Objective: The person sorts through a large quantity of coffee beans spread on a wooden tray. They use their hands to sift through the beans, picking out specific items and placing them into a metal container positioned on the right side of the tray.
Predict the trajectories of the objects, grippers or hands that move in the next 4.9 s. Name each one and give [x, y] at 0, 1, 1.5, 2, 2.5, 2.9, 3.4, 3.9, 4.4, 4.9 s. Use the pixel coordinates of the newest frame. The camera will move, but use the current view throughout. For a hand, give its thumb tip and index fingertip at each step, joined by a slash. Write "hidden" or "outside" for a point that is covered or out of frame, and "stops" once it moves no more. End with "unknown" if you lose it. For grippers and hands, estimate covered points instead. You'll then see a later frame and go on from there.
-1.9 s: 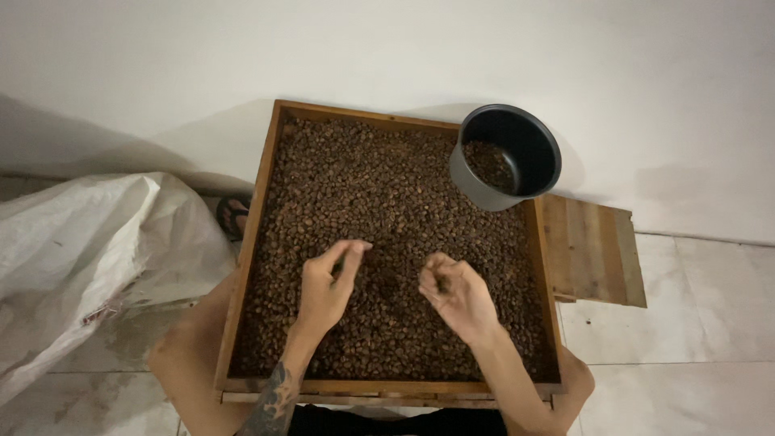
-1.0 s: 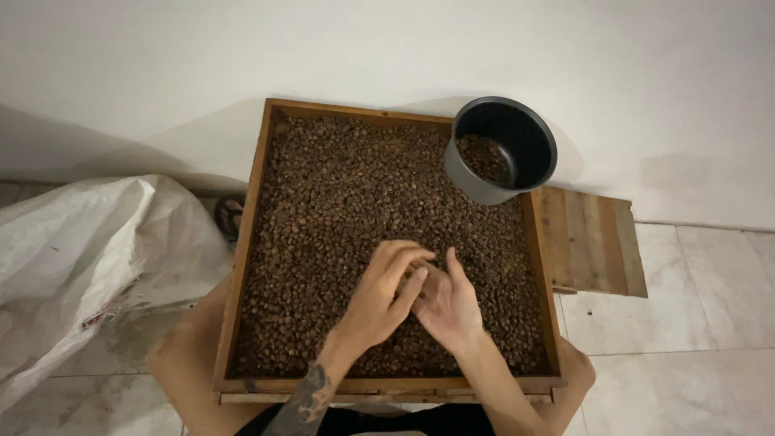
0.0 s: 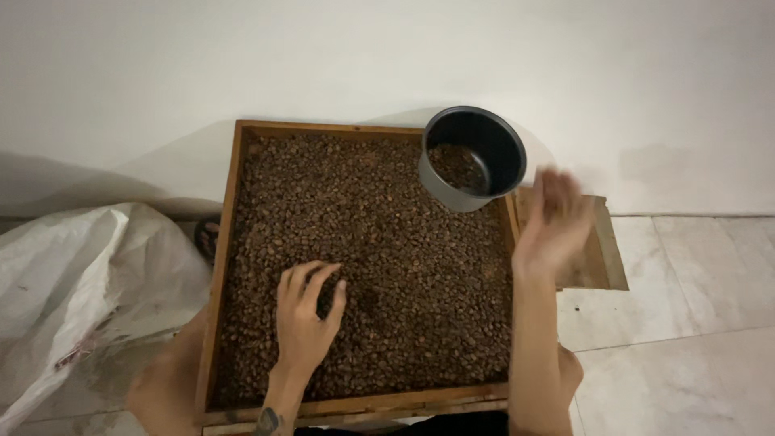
left hand: [343, 286]/[339, 268] [331, 276]/[304, 246] [331, 277]/[306, 246] [329, 277]/[304, 246] [327, 277]/[302, 247] [327, 278]/[302, 246] [328, 277]/[303, 246] [326, 276]/[301, 247] [336, 266]/[299, 231] [424, 233]/[395, 195]
right hand: [593, 198]/[567, 176] [426, 268]/[443, 229] [430, 242]/[429, 234] [435, 221]/[424, 218] [397, 219]/[397, 218] [392, 219]/[394, 217] [412, 200]/[402, 205] [391, 199]/[391, 204] [465, 220]/[466, 226] [471, 221]/[468, 227]

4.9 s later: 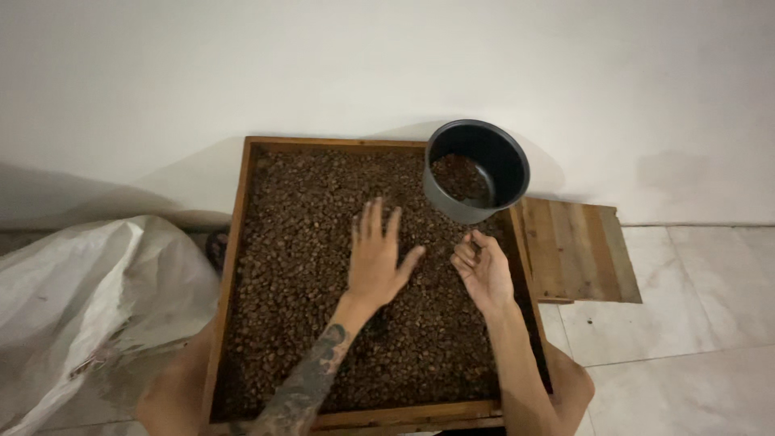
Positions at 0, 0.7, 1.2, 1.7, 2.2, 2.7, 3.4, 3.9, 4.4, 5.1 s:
small handful of picked coffee beans: [473, 253] [481, 252] hidden hidden hidden [416, 274] [423, 273] [446, 268] hidden hidden
left hand: [426, 247]/[398, 209] [447, 349]/[452, 307] [420, 341]/[427, 299] [317, 234]/[305, 224] [315, 230]/[312, 229] [393, 255]/[391, 232] [332, 172]/[346, 166] [407, 253]/[417, 251] [321, 198]/[324, 196] [360, 169]/[365, 173]
right hand: [474, 234]/[471, 240] [482, 234]/[479, 243] [452, 238]/[443, 253] [449, 242]/[437, 251] [452, 241]/[439, 248] [424, 249]/[404, 251] [432, 253]/[416, 253] [459, 248]/[442, 245] [491, 159]/[480, 152] [456, 214]/[447, 205]

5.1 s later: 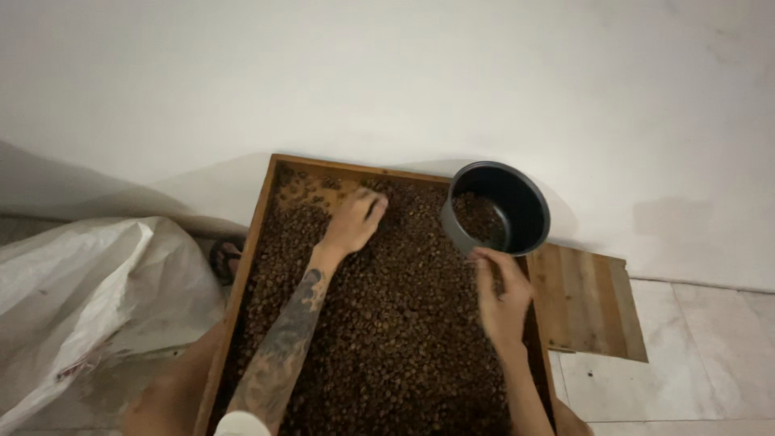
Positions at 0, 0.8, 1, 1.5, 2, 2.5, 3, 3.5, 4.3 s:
left hand: [385, 200]/[387, 203] [405, 208]/[402, 207] [362, 231]/[367, 228] [331, 243]/[335, 240] [324, 242]/[332, 235] [327, 247]/[336, 240] [324, 249]/[334, 242] [334, 253]/[341, 246] [341, 260]/[348, 255]
right hand: [482, 257]/[473, 247] [458, 262]/[453, 253] [444, 256]/[442, 248] [421, 269]/[420, 262] [459, 271]/[448, 264] [369, 352]/[401, 354] [371, 261]/[393, 255] [357, 419]/[379, 375] [415, 277]/[433, 271]

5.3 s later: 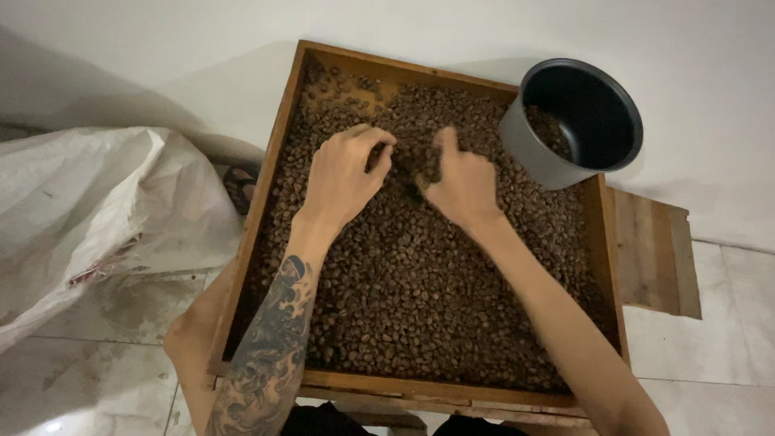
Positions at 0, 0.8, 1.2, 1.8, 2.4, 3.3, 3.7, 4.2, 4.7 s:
small handful of picked coffee beans: hidden hidden hidden hidden hidden [478, 218] [582, 194] [639, 183] hidden
left hand: [386, 148]/[394, 146] [388, 154]/[395, 151] [389, 157]/[396, 151] [388, 156]/[395, 152] [392, 159]/[397, 153] [478, 196]/[493, 173] [466, 189]/[470, 174] [456, 165]/[450, 167] [452, 173]/[455, 166]
right hand: [424, 179]/[437, 145] [410, 257]/[404, 253] [428, 243]/[429, 235] [413, 265]/[409, 261] [404, 277]/[405, 276] [498, 194]/[477, 203] [602, 174]/[587, 170] [671, 176]/[660, 162] [644, 113]/[617, 89]

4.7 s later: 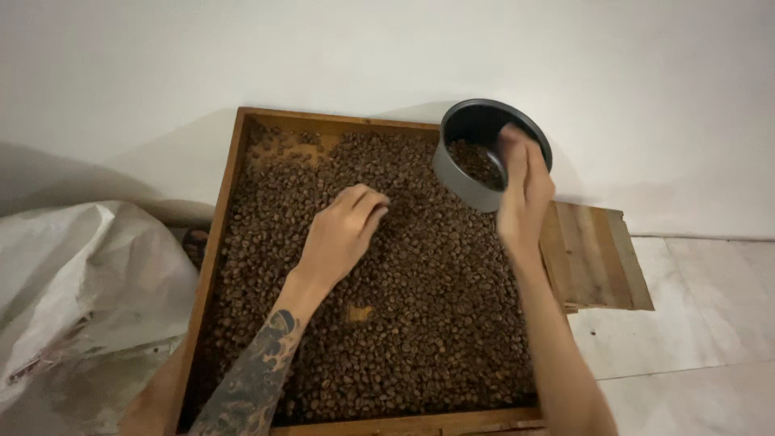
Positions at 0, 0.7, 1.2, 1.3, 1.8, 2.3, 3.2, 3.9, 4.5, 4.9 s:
left hand: [383, 212]/[385, 206] [406, 226]/[408, 198] [396, 225]/[399, 214] [389, 220]/[393, 210] [377, 218]/[379, 206] [370, 217]/[373, 205] [375, 200]/[361, 183] [359, 190]/[351, 188] [363, 191]/[355, 190] [357, 186]/[352, 191]
right hand: [520, 146]/[501, 127] [423, 206]/[422, 202] [486, 171]/[487, 158] [455, 223]/[465, 218] [396, 331]/[389, 327] [530, 148]/[534, 139] [412, 233]/[422, 202] [470, 253]/[457, 254] [453, 212]/[451, 203] [404, 250]/[374, 277]

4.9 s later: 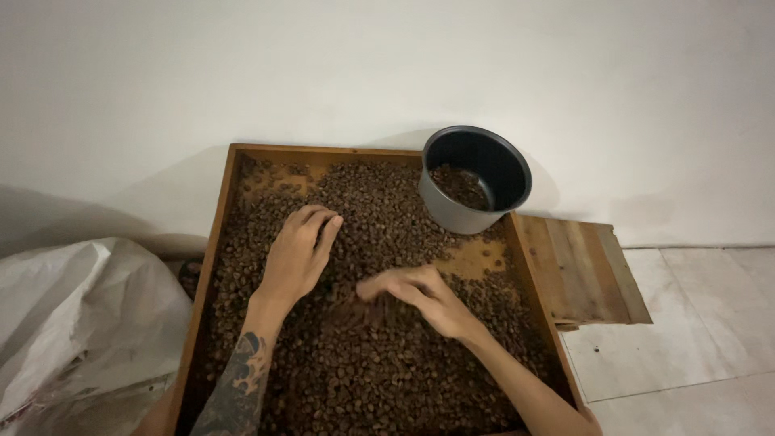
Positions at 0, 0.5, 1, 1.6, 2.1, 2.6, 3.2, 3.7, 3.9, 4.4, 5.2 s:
left hand: [339, 215]/[337, 219] [339, 217]/[337, 216] [337, 213]/[334, 215] [318, 203]/[324, 209] [343, 241]/[350, 241] [338, 245]/[345, 243] [357, 275]/[366, 272] [348, 262]/[356, 255] [365, 267]/[369, 257] [374, 273]/[372, 264] [347, 231]/[341, 251]
right hand: [384, 274]/[358, 302] [460, 240]/[446, 227] [417, 191]/[390, 192] [446, 215]/[404, 222] [380, 291]/[369, 285] [363, 286]/[357, 286] [379, 283]/[369, 281] [387, 271]/[378, 271] [423, 239]/[410, 247] [419, 236]/[408, 248] [387, 295]/[377, 285]

